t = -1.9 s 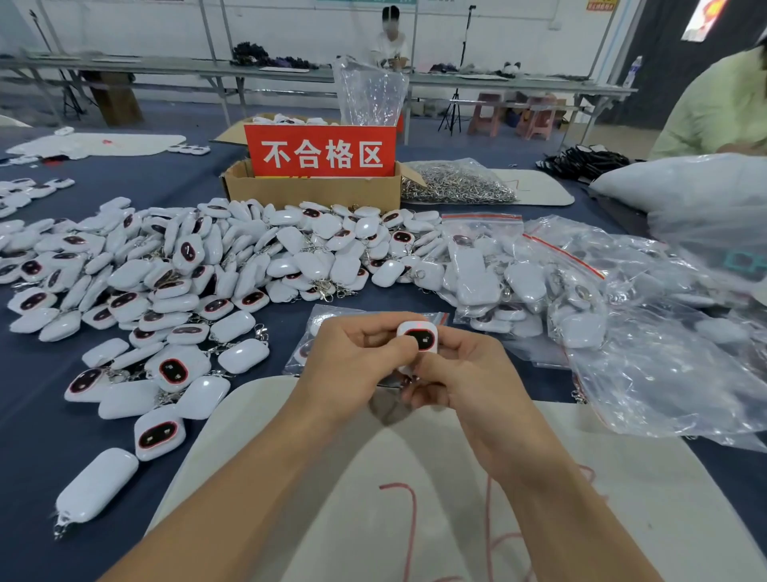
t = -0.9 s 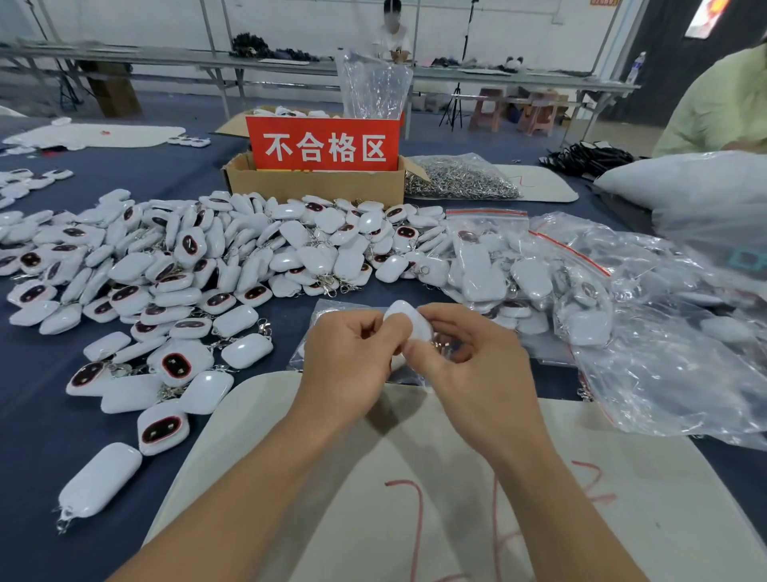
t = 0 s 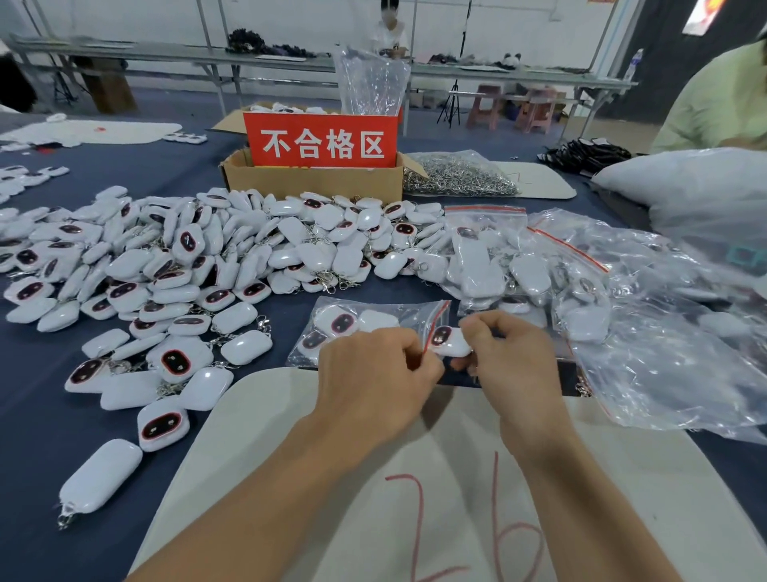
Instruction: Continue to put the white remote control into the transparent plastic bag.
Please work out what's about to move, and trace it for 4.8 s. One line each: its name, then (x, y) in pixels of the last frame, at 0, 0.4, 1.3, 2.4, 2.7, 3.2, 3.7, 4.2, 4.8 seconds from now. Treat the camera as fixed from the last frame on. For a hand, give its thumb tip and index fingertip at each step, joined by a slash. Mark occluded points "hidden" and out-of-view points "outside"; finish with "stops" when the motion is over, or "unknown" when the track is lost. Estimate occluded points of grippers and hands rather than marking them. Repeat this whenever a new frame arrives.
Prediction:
clear zip bag with red seal: (369, 329) (364, 329) (358, 339) (358, 337) (382, 347) stops
white keychain remote control: hidden hidden hidden (275, 296) (366, 303) (418, 334) (418, 336) (420, 334) (409, 317)
left hand: (432, 349)/(409, 361) (422, 344)/(407, 364) (288, 297)/(300, 285) (268, 307)/(278, 277) (376, 300)/(366, 286) (395, 310)/(404, 304) (413, 323)/(427, 316) (409, 326)/(422, 309) (400, 307)/(395, 292)
right hand: (465, 326)/(453, 326) (447, 375)/(407, 380) (390, 359)/(380, 336) (397, 356)/(388, 333) (422, 327)/(417, 297) (418, 332)/(393, 322) (416, 356)/(387, 338) (407, 355)/(388, 340) (411, 351)/(410, 308)

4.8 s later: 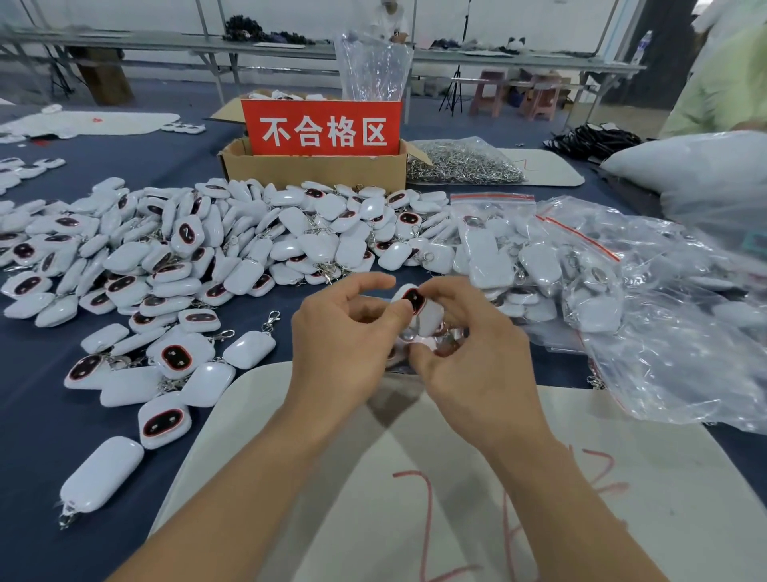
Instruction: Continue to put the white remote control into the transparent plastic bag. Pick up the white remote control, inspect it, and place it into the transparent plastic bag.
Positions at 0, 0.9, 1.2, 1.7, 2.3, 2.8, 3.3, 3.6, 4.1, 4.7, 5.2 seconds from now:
clear zip bag with red seal: (395, 342) (377, 327) (373, 322) (356, 322) (400, 338) (392, 341) (383, 337) (383, 337) (370, 342) (393, 358) (393, 358)
white keychain remote control: (416, 308) (483, 315) (453, 326) (429, 318) hidden hidden hidden hidden hidden hidden hidden
white keychain remote control: (249, 349) (249, 349) (249, 349) (249, 349) (249, 349) (249, 349) (249, 349) (249, 349) (298, 334) (372, 310) (424, 323)
left hand: (406, 299)/(401, 283) (484, 357)/(440, 351) (432, 330)/(418, 346) (420, 304)/(414, 321) (350, 275)/(364, 281) (381, 328)/(378, 291) (351, 333)/(371, 294) (362, 356)/(370, 297) (257, 331)/(261, 325) (372, 291)/(369, 263) (418, 302)/(418, 305)
right hand: (418, 344)/(417, 299) (496, 309)/(496, 317) (459, 310)/(464, 325) (420, 313)/(411, 311) (498, 312)/(480, 328) (415, 341)/(406, 316) (409, 366)/(407, 327) (418, 346)/(413, 316) (447, 324)/(438, 308) (414, 324)/(410, 300) (428, 332)/(423, 306)

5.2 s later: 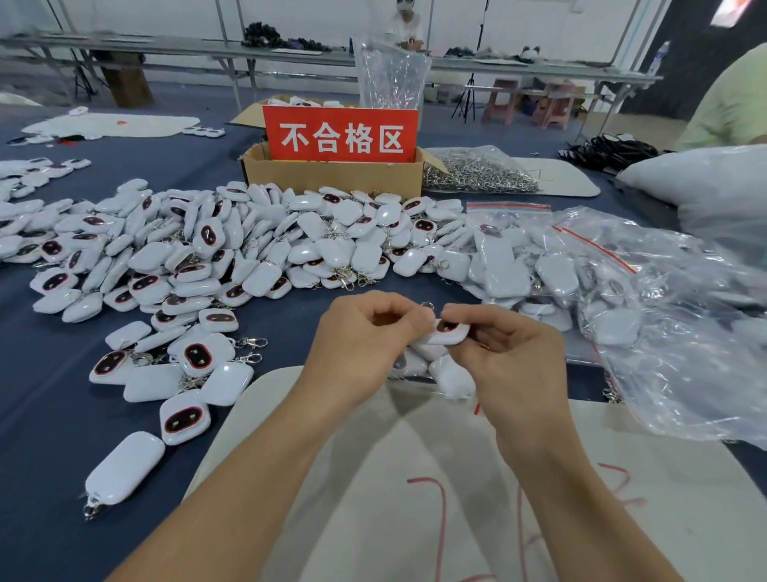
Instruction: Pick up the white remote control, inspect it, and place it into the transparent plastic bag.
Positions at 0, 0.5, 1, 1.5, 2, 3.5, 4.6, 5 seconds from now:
clear zip bag with red seal: (422, 362) (422, 362) (422, 362) (422, 362) (422, 362) (398, 347) (422, 354) (401, 348)
white keychain remote control: (442, 331) (436, 328) (436, 337) (436, 334) (438, 328) (503, 349) hidden hidden
left hand: (436, 311)/(436, 313) (432, 326)/(426, 324) (426, 328)/(430, 330) (438, 325)/(431, 322) (443, 318)/(426, 324) (476, 364)/(442, 387) (376, 330)/(388, 301) (383, 359)/(383, 299)
right hand: (445, 340)/(441, 314) (448, 313)/(418, 317) (439, 328)/(411, 331) (427, 360)/(410, 326) (433, 349)/(422, 313) (527, 364)/(512, 345) (526, 334)/(503, 322) (415, 370)/(407, 323)

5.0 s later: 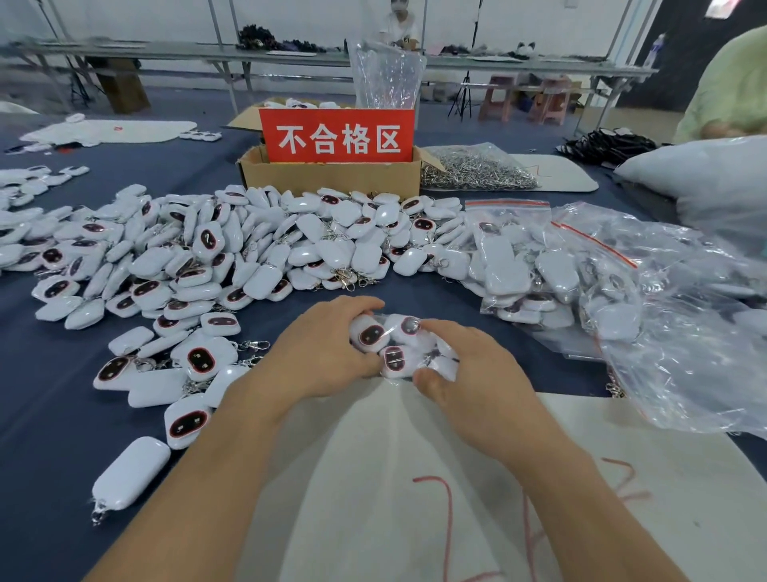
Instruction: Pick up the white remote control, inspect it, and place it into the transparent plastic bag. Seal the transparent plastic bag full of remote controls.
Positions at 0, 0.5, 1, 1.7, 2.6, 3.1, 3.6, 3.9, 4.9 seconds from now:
clear zip bag with red seal: (404, 348) (431, 356) (418, 354) (367, 347) (432, 363) stops
white keychain remote control: (262, 282) (262, 282) (262, 282) hidden (464, 321) (447, 332) (441, 333) (440, 332) (453, 317)
left hand: (386, 359)/(384, 299) (418, 359)/(418, 317) (400, 326)/(387, 268) (273, 304)/(272, 253) (461, 335)/(451, 267) (433, 316)/(443, 289) (439, 327)/(452, 309) (441, 326)/(444, 305) (448, 311)/(449, 285)
right hand: (418, 369)/(410, 322) (470, 342)/(467, 300) (452, 351)/(450, 310) (424, 364)/(407, 335) (460, 345)/(456, 314) (449, 332)/(430, 321) (442, 346)/(422, 325) (427, 357)/(415, 323) (470, 315)/(468, 297)

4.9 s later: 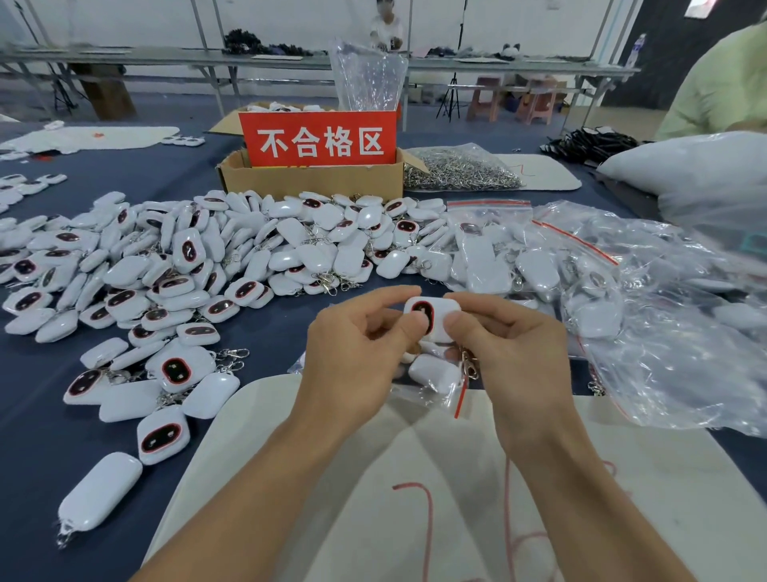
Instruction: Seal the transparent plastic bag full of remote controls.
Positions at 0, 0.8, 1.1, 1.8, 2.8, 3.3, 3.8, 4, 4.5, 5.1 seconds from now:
clear zip bag with red seal: (407, 371) (381, 350) (375, 349) (388, 342) (374, 353) (377, 350) (382, 349) (379, 350) (370, 348) (398, 367)
white keychain remote control: (433, 319) (487, 348) (455, 342) (423, 336) (393, 364) (397, 359) (404, 357) (404, 360) (401, 359) hidden
white keychain remote control: (244, 292) (244, 292) (244, 292) (244, 292) (244, 292) (244, 292) (244, 292) (244, 292) (314, 298) (421, 307)
left hand: (425, 313)/(425, 287) (456, 360)/(429, 371) (445, 340)/(431, 359) (405, 317)/(404, 341) (329, 305)/(338, 275) (360, 376)/(363, 325) (378, 373)/(381, 317) (365, 327)/(359, 284) (241, 288)/(254, 264) (409, 303)/(411, 282)
right hand: (448, 317)/(445, 299) (494, 350)/(488, 362) (445, 357)/(451, 384) (479, 341)/(464, 340) (400, 379)/(399, 329) (413, 365)/(400, 321) (428, 358)/(416, 323) (425, 354)/(415, 327) (417, 345)/(412, 323) (423, 331)/(402, 312)

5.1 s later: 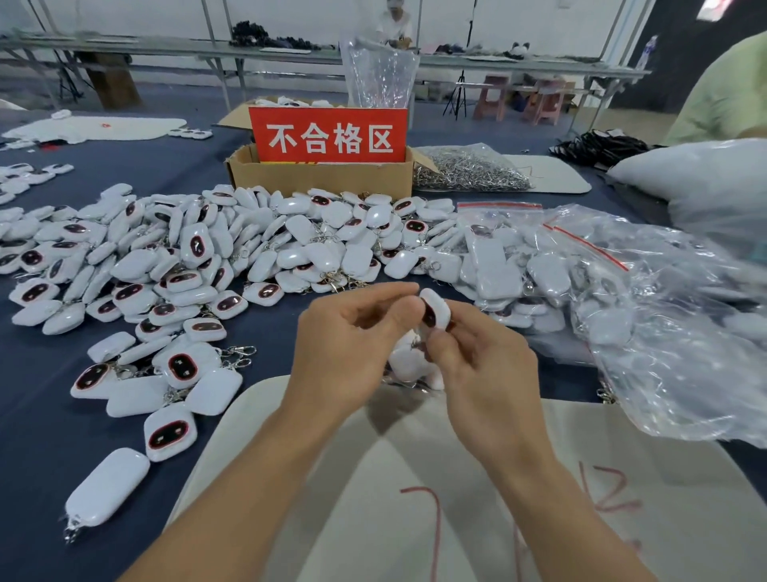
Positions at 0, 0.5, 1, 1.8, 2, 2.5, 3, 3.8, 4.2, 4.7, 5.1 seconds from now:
clear zip bag with red seal: (407, 362) (407, 362) (407, 362) (390, 345) (379, 347) (405, 327) (430, 312) (448, 329) (443, 342) (442, 352) (442, 356)
white keychain remote control: (433, 310) (436, 337) (434, 331) (489, 355) (448, 335) (420, 320) hidden hidden hidden hidden hidden
left hand: (422, 306)/(424, 285) (433, 328)/(446, 304) (424, 326)/(440, 305) (468, 366)/(434, 382) (442, 337)/(429, 360) (392, 273)/(392, 300) (368, 226)/(395, 247) (389, 267)/(404, 276) (427, 298)/(426, 285) (431, 307)/(435, 295) (433, 310)/(438, 306)
right hand: (434, 334)/(414, 314) (442, 344)/(414, 340) (422, 359)/(407, 328) (493, 348)/(489, 359) (452, 354)/(441, 373) (455, 351)/(436, 301) (474, 237)/(476, 243) (505, 280)/(510, 301) (478, 286)/(478, 302) (443, 310)/(457, 310) (437, 312)/(444, 313)

